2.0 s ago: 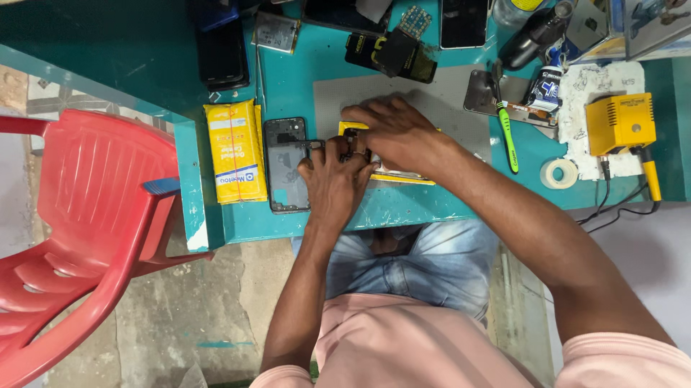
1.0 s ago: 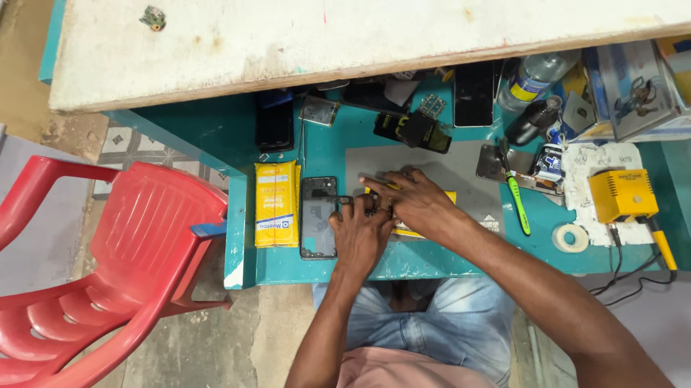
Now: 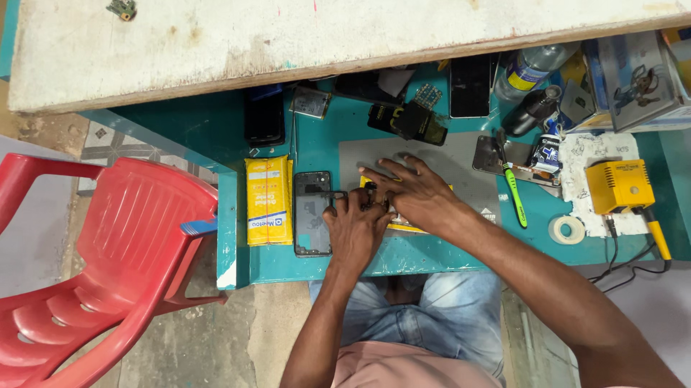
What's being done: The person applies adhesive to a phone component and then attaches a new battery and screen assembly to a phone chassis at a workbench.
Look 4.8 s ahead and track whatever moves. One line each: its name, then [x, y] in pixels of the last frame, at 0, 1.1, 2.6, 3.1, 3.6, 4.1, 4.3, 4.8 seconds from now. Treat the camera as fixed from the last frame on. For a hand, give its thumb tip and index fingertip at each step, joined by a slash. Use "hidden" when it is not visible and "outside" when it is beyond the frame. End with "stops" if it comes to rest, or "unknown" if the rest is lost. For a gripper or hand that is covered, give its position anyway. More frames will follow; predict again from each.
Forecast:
opened phone chassis with white battery and yellow backing: [405, 208] [400, 205] [393, 202] [391, 203] [391, 207] [399, 209] [403, 209] [402, 214]
left hand: [392, 220]/[384, 211] [385, 214]/[379, 194] [378, 212]/[369, 189] [369, 224]/[360, 198] [80, 141]/[47, 97] [327, 262]/[338, 215] [362, 233]/[357, 183] [373, 252]/[364, 177]
right hand: [393, 210]/[385, 197] [403, 217]/[379, 190] [406, 233]/[434, 170] [405, 233]/[429, 172] [405, 236]/[425, 174] [415, 242]/[436, 179] [422, 245]/[441, 175] [424, 247]/[436, 173]

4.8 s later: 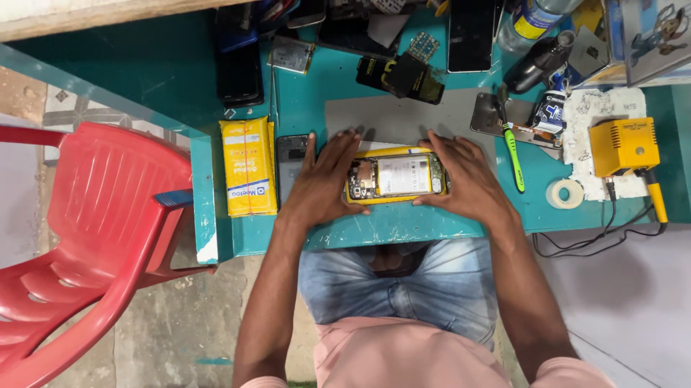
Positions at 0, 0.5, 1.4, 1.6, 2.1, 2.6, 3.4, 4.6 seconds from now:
left hand: [365, 216]/[354, 136] [370, 213]/[353, 141] [373, 203]/[356, 172] [372, 202]/[357, 175] [370, 201]/[358, 176] [370, 202]/[357, 175] [368, 200]/[356, 173] [369, 205]/[358, 180]
right hand: [419, 210]/[434, 130] [425, 209]/[439, 131] [393, 175]/[386, 165] [391, 172]/[386, 164] [388, 175]/[382, 166] [391, 174]/[388, 171] [390, 174]/[385, 168] [381, 175]/[380, 158]

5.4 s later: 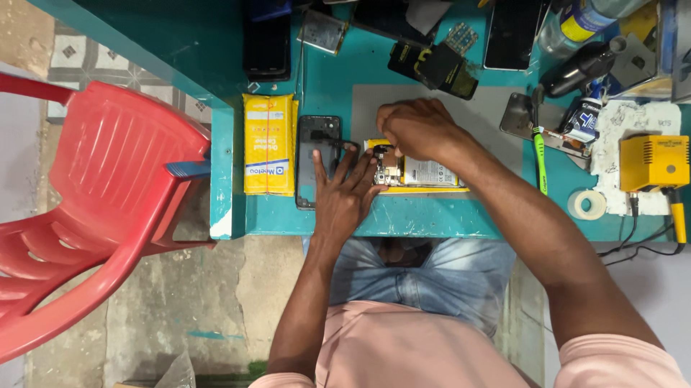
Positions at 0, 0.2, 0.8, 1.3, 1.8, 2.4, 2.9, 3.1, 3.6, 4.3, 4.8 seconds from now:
opened phone chassis with white battery and yellow backing: [419, 168] [416, 167] [417, 165] [416, 165] [413, 162] [416, 157] [415, 155] [414, 156] [412, 156] [413, 152] [418, 159]
left hand: [384, 187]/[374, 162] [384, 188]/[374, 162] [382, 187]/[373, 160] [382, 185]/[372, 159] [382, 181]/[369, 155] [382, 183]/[366, 150] [381, 181]/[365, 148] [381, 181]/[362, 148] [380, 181]/[360, 145] [376, 177]/[362, 145] [380, 184]/[375, 155]
right hand: [398, 152]/[401, 148] [399, 152]/[401, 147] [401, 146]/[398, 142] [399, 148]/[402, 142] [398, 146]/[399, 139] [442, 197]/[450, 122] [437, 194]/[448, 122] [436, 195]/[447, 120] [433, 196]/[451, 118] [432, 192]/[447, 122] [438, 186]/[438, 162]

